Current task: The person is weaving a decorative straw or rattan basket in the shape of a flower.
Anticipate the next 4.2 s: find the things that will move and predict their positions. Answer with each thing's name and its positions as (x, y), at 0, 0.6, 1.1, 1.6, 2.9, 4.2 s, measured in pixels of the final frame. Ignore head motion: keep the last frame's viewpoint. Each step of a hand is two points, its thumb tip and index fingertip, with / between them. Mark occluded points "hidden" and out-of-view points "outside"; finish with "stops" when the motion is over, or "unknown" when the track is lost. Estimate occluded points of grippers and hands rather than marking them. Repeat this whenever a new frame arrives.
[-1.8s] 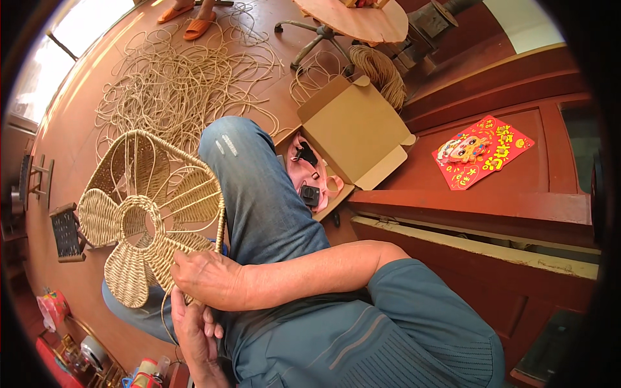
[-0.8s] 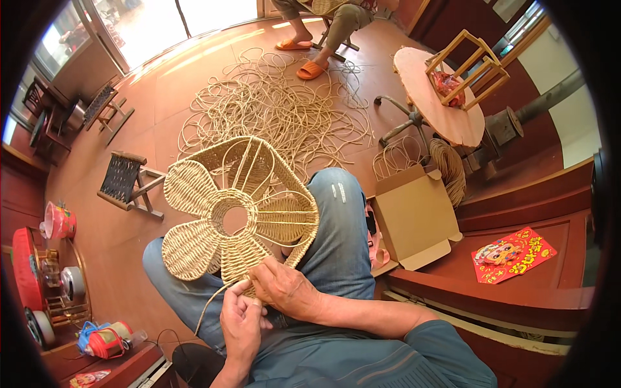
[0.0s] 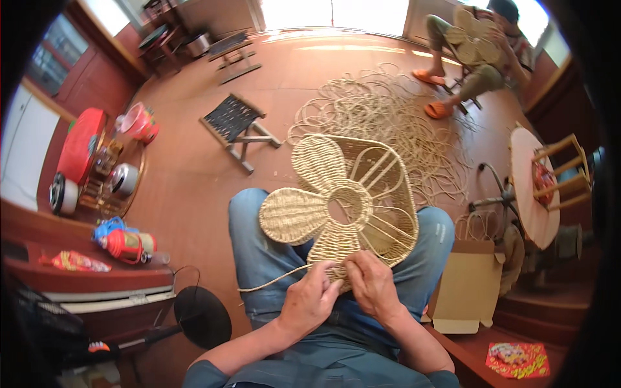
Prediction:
flower-shaped woven basket: (343, 208) (337, 209) (312, 226) (273, 293) (309, 242) (345, 215)
straw weaving cord: (281, 277) (275, 277) (362, 263) (305, 228) (242, 318) (306, 272)
left hand: (338, 283)/(330, 266) (352, 275)/(345, 271) (358, 309)/(348, 303) (212, 296)/(232, 295) (324, 306)/(330, 288) (289, 283)/(291, 279)
right hand: (351, 264)/(350, 262) (353, 271)/(351, 263) (478, 198)/(477, 191) (451, 161)/(451, 140) (338, 290)/(338, 287) (375, 271)/(371, 230)

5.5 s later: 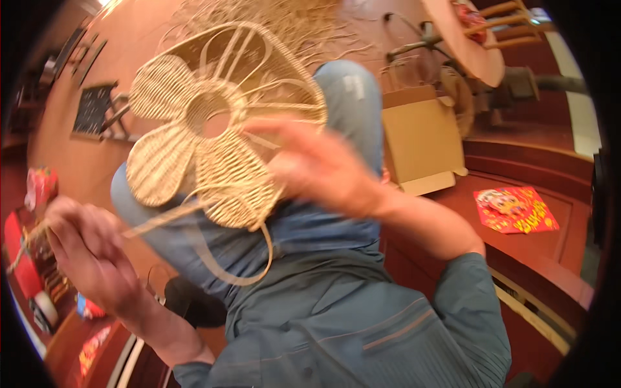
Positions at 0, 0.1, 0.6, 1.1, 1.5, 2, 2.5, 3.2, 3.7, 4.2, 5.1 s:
straw weaving cord: (167, 217) (202, 176) (319, 223) (339, 172) (298, 216) (284, 220) (287, 219) (291, 220) (311, 221) (318, 222) (179, 214)
left hand: (54, 224)/(75, 205) (38, 232)/(48, 214) (163, 216)/(180, 219) (222, 207)/(224, 193) (200, 213)/(200, 207) (216, 222)/(207, 213) (208, 225)/(201, 218) (218, 223)/(211, 216) (239, 190)/(241, 190) (248, 182)/(241, 172) (77, 245)/(83, 233)
right hand: (281, 163)/(260, 130) (337, 102)/(317, 90) (391, 107)/(392, 102) (407, 122)/(409, 120) (329, 138)/(325, 127) (293, 171)/(285, 160) (287, 174)/(275, 157) (290, 175)/(275, 159) (281, 163)/(270, 151) (290, 163)/(284, 162) (361, 84)/(346, 79)

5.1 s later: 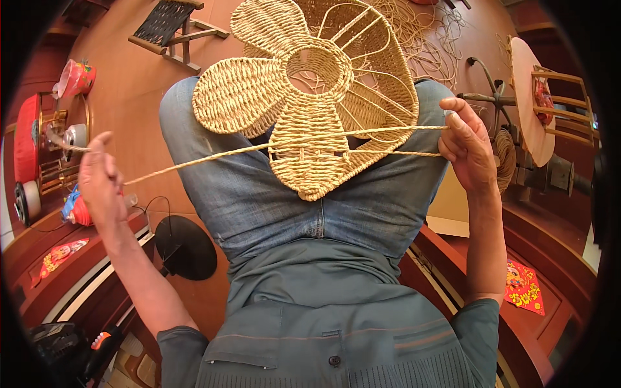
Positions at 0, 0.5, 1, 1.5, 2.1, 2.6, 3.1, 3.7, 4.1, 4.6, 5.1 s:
flower-shaped woven basket: (310, 89) (320, 82) (331, 69) (322, 75) (312, 88) (309, 86) stops
straw weaving cord: (243, 150) (375, 244) (360, 223) (351, 227) (368, 228) (366, 220) (430, 144) (419, 147) (380, 214) (368, 217) (366, 216)
left hand: (96, 141)/(108, 132) (279, 174)/(284, 176) (318, 168)/(312, 179) (310, 177)/(312, 189) (299, 183)/(309, 196) (294, 197)/(304, 215) (373, 228)/(367, 239) (370, 232)/(365, 238) (258, 175)/(262, 170) (286, 166)/(286, 137) (305, 171)/(308, 127)
right hand: (455, 114)/(442, 103) (447, 134)/(448, 135) (395, 129)/(392, 110) (372, 149)/(376, 154) (369, 157)/(366, 154) (411, 161)/(405, 146) (366, 188)/(351, 187) (358, 184)/(354, 174) (377, 160)/(380, 156) (360, 166)/(367, 165) (352, 165)/(358, 161)

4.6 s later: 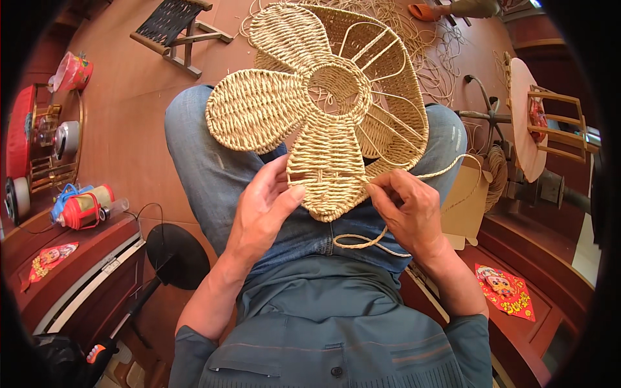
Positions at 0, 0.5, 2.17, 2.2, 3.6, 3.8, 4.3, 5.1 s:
straw weaving cord: (378, 237) (377, 237) (371, 243) (372, 243) (451, 183) (449, 179) (439, 173) (191, 208)
left hand: (303, 187)/(299, 155) (322, 192)/(323, 147) (312, 187)/(310, 139) (311, 188)/(309, 140) (231, 186)/(244, 181) (245, 185)/(252, 181) (290, 179)/(292, 154) (249, 207)/(280, 192)
right hand: (373, 188)/(379, 187) (365, 187)/(371, 183) (335, 181)/(339, 174) (335, 180)/(340, 174) (352, 168)/(354, 162) (348, 171)/(355, 166) (333, 176)/(340, 172) (217, 247)/(226, 236)

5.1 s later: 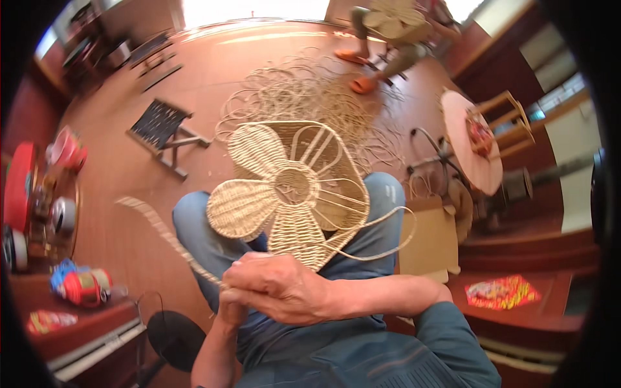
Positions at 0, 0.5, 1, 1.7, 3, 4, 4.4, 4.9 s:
straw weaving cord: (209, 275) (252, 235) (228, 242) (176, 220) (218, 246) (356, 287) (348, 292) (337, 290)
left hand: (247, 274)/(267, 265) (164, 265)/(162, 270) (158, 259)/(157, 265) (146, 251)/(149, 256) (159, 243)/(165, 238) (267, 271)/(278, 252) (262, 259)/(257, 237) (254, 256)/(254, 240)
right hand: (231, 294)/(236, 290) (347, 178)/(328, 197) (347, 187)/(328, 201) (332, 245)/(332, 231) (296, 235)/(305, 237) (307, 235)/(313, 235) (297, 249)/(299, 243) (297, 254)/(299, 247)

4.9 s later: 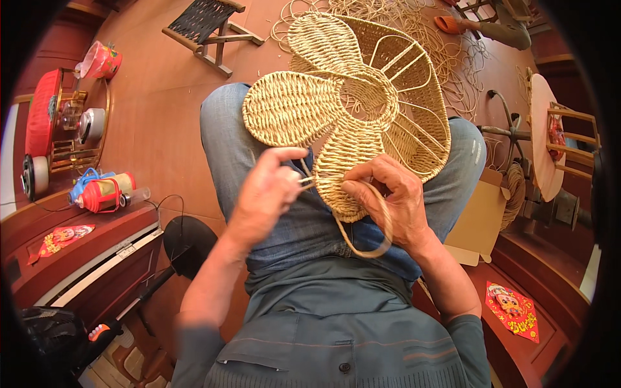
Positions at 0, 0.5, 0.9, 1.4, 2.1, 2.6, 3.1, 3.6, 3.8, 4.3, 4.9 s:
straw weaving cord: (383, 246) (228, 175) (227, 185) (220, 200) (222, 179) (198, 175) (154, 139) (272, 199) (280, 202) (263, 175) (223, 182)
left hand: (294, 175)/(298, 154) (153, 159)/(149, 166) (124, 176)/(132, 174) (113, 198)/(118, 194) (126, 162)/(135, 153) (79, 164)/(81, 159) (242, 221)/(247, 204) (222, 193)/(230, 192) (235, 191)/(233, 167) (323, 227)/(327, 223) (304, 176)/(308, 168)
right hand: (349, 185)/(354, 177) (359, 184)/(358, 174) (348, 187)/(349, 175) (313, 184)/(319, 182) (318, 196)/(319, 192) (380, 171)/(383, 145) (327, 153)/(307, 156) (371, 151)/(351, 169) (343, 183)/(323, 201) (310, 225)/(297, 238) (390, 191)/(395, 163)

